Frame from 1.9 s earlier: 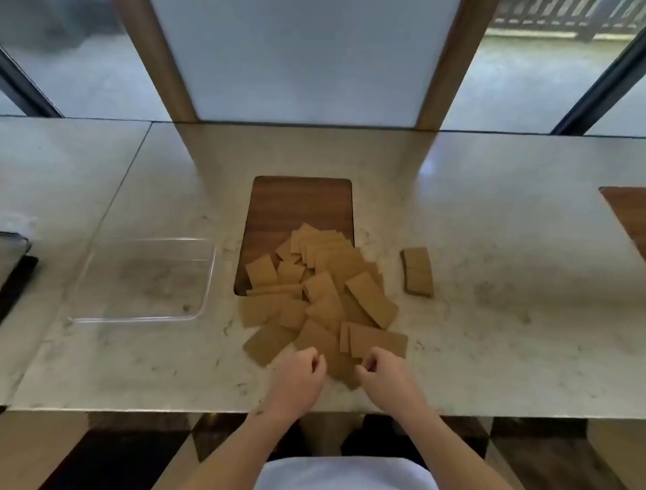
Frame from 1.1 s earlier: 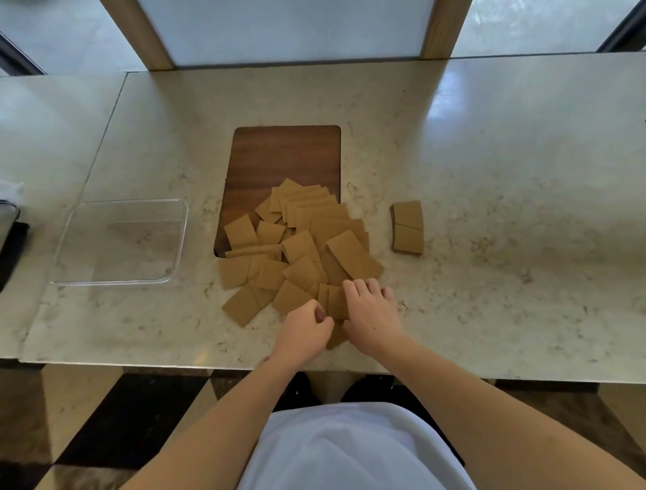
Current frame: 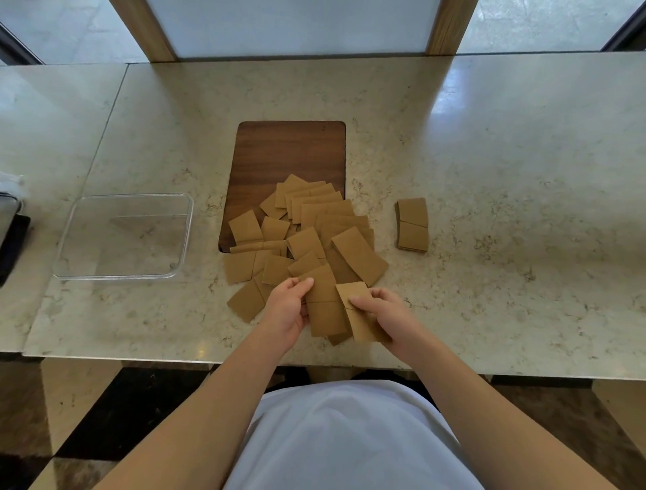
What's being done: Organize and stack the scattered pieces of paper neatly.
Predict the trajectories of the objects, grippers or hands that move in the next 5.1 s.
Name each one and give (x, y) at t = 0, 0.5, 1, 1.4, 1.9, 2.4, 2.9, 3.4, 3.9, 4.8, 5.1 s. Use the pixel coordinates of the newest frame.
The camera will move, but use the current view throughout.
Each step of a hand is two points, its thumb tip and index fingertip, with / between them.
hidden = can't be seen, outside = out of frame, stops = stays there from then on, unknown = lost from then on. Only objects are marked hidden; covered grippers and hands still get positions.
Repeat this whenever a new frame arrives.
stack of brown paper sleeves: (323, 301) (312, 311) (323, 313) (328, 310) (300, 284) (303, 296) (308, 320) (305, 298) (300, 306) (281, 317) (278, 328)
brown paper sleeve: (360, 311) (360, 307) (337, 306) hidden hidden hidden hidden hidden hidden hidden hidden
brown paper sleeve: (359, 256) (359, 256) (359, 256) (359, 256) (359, 256) (360, 247) (327, 297) hidden hidden hidden hidden
left hand: (312, 283)/(316, 282) (316, 301)/(324, 295) (300, 268)/(329, 274) (324, 280)/(337, 272) (306, 255)/(321, 256) (302, 265)/(317, 266) (325, 255)/(351, 287) (320, 284)/(321, 264) (307, 275)/(322, 276) (288, 280)/(302, 283) (279, 289)/(293, 294)
right hand: (348, 297)/(354, 297) (360, 287)/(359, 296) (345, 292)/(345, 283) (329, 296)/(337, 294) (356, 274)/(380, 258) (355, 268)/(381, 236) (346, 306)/(312, 272) (351, 267)/(368, 244) (336, 264)/(353, 242) (334, 302)/(348, 288) (319, 319)/(337, 304)

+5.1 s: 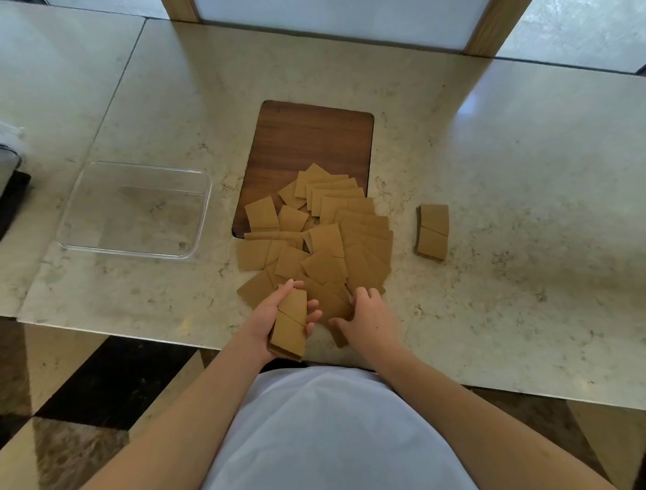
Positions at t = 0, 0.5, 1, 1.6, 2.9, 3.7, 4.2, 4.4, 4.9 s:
stack of brown paper sleeves: (290, 322) (278, 327) (297, 311) (285, 319) (280, 318) (291, 316) (286, 316) (281, 314) (283, 306)
brown paper sleeve: (334, 311) (322, 298) (299, 300) hidden hidden hidden hidden hidden hidden
brown paper sleeve: hidden hidden (338, 290) (337, 308) hidden hidden hidden hidden hidden
brown paper sleeve: hidden hidden (324, 271) (324, 271) (325, 280) (322, 292) hidden hidden hidden
brown paper sleeve: hidden hidden (325, 247) (325, 247) (325, 247) (325, 247) (325, 247) (319, 252) (315, 261)
left hand: (295, 283)/(307, 289) (288, 290)/(295, 293) (286, 261)/(312, 275) (287, 282)/(300, 283) (268, 269)/(296, 280) (289, 270)/(311, 276) (265, 265)/(298, 276) (266, 268)/(295, 271) (263, 265)/(287, 265)
right hand: (330, 317)/(350, 303) (336, 308)/(346, 303) (313, 308)/(319, 313) (335, 320)/(354, 308) (318, 278)/(342, 262) (337, 287)/(341, 280) (322, 258)/(349, 256) (312, 271)/(346, 258) (313, 279)/(341, 266)

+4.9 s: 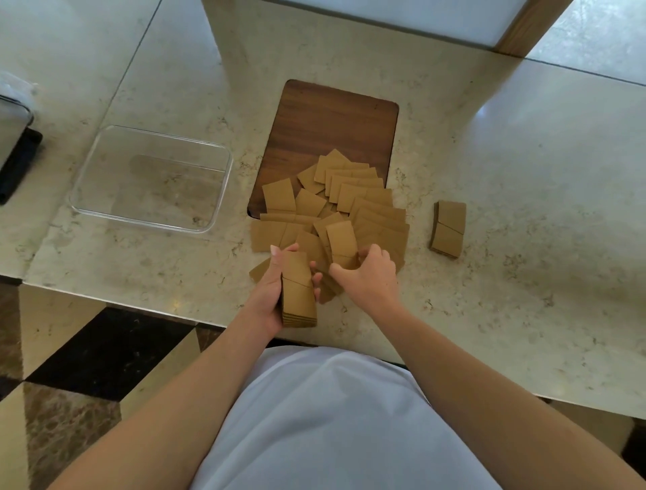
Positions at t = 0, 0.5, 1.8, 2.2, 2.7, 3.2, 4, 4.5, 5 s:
stack of brown paper sleeves: (298, 289) (308, 284) (309, 281) (307, 290) (310, 296) (318, 315) (316, 287) (333, 289) (343, 294)
brown paper sleeve: (343, 245) (310, 270) hidden hidden hidden hidden hidden hidden hidden
brown paper sleeve: (325, 232) (325, 232) (313, 270) hidden hidden hidden hidden hidden hidden
brown paper sleeve: hidden (374, 262) (374, 262) (374, 262) (388, 257) (348, 305) hidden hidden hidden
brown paper sleeve: hidden hidden hidden hidden hidden (384, 241) (389, 254) (359, 297) (347, 291)
left hand: (281, 246)/(303, 249) (319, 261)/(318, 247) (317, 255)/(320, 250) (315, 272)/(315, 254) (320, 266)/(320, 263) (338, 260)/(358, 285) (307, 241)/(324, 252) (321, 238)/(354, 258) (365, 281)/(369, 272)
right hand: (330, 265)/(357, 255) (289, 286)/(320, 273) (294, 297)/(317, 271) (366, 280)/(395, 265) (400, 256)/(397, 255) (331, 272)/(345, 273) (385, 265)/(398, 257) (371, 294)/(382, 279) (364, 232)/(376, 227)

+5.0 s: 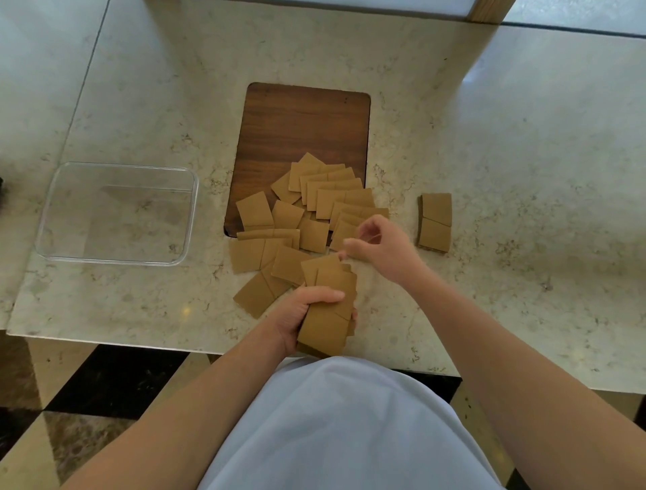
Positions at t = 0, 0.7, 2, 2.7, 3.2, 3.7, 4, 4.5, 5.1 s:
stack of brown paper sleeves: (327, 311) (317, 308) (318, 298) (321, 276) (321, 270) (310, 281) (322, 300) (320, 297) (315, 281)
brown paper sleeve: (353, 237) (363, 241) (320, 288) hidden hidden hidden hidden hidden hidden
brown paper sleeve: hidden hidden (364, 231) (364, 231) (359, 227) (368, 226) (334, 286) (318, 301) hidden
left hand: (348, 298)/(353, 283) (327, 267)/(339, 265) (325, 254)/(351, 268) (323, 226)/(356, 245) (334, 260)/(339, 233) (308, 240)/(332, 245) (324, 257)/(356, 274) (333, 281)/(353, 268) (325, 255)/(336, 248)
right hand: (343, 243)/(356, 235) (370, 261)/(389, 238) (312, 329)/(316, 242) (315, 308)/(307, 234) (357, 235)/(388, 214) (374, 230)/(373, 218) (341, 282)/(338, 261) (334, 236)/(342, 214) (378, 222)/(380, 216)

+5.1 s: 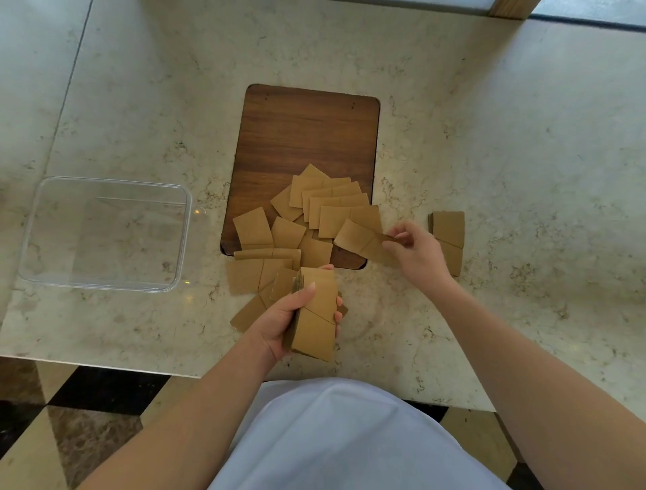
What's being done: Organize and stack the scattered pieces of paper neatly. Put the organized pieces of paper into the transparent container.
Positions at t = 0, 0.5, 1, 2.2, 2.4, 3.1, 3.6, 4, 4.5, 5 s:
stack of brown paper sleeves: (316, 313) (330, 332) (316, 306) (354, 314) (370, 307) (452, 266) (455, 240) (454, 236) (456, 242) (456, 242)
brown paper sleeve: (367, 243) (340, 333) hidden hidden hidden hidden hidden hidden hidden hidden
brown paper sleeve: (349, 219) (349, 219) (347, 222) (366, 312) hidden hidden hidden hidden hidden hidden
left hand: (327, 288)/(339, 273) (333, 300)/(360, 305) (329, 298)/(348, 286) (368, 304)/(380, 300) (383, 304)/(396, 294) (452, 250)/(441, 243) (454, 235)/(451, 229) (450, 227)/(452, 219) (445, 224)/(431, 208) (275, 311)/(288, 317)
right hand: (384, 243)/(386, 238) (331, 298)/(331, 271) (352, 233)/(370, 208) (371, 263)/(364, 260) (388, 264)/(392, 242) (468, 245)/(457, 244) (471, 223)/(468, 217) (466, 229)/(468, 217) (472, 232)/(486, 220) (330, 299)/(341, 287)

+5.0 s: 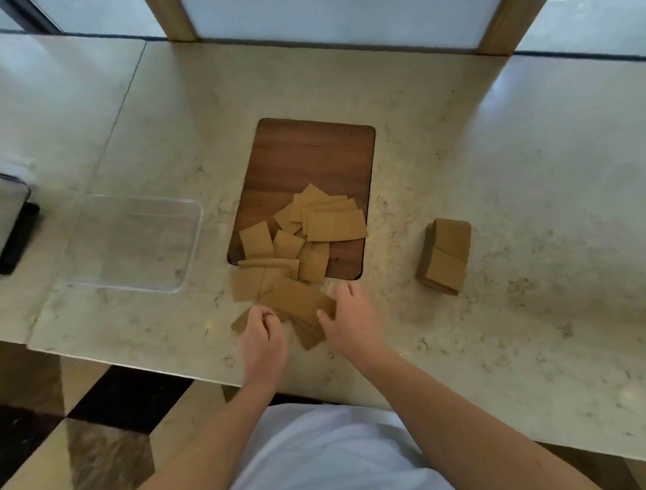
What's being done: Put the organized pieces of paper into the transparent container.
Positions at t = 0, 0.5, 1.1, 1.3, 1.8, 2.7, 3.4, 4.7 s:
brown paper sleeve: (303, 302) (283, 307) (271, 351) (260, 354) (279, 327) (226, 341) (234, 338) (257, 331)
brown paper sleeve: hidden hidden (298, 304) (299, 311) (276, 312) (232, 349) (288, 330) (309, 327)
left hand: (267, 317)/(278, 322) (264, 310)/(260, 315) (273, 317)/(296, 324) (254, 316)/(272, 309) (278, 298)/(293, 301) (218, 319)/(241, 317) (238, 326)/(234, 336) (250, 325)/(258, 341)
right hand: (321, 308)/(332, 297) (300, 304)/(297, 298) (295, 307)/(320, 292) (298, 321)/(319, 306) (290, 306)/(293, 316) (213, 323)/(227, 315) (293, 302)/(295, 301) (323, 303)/(323, 308)

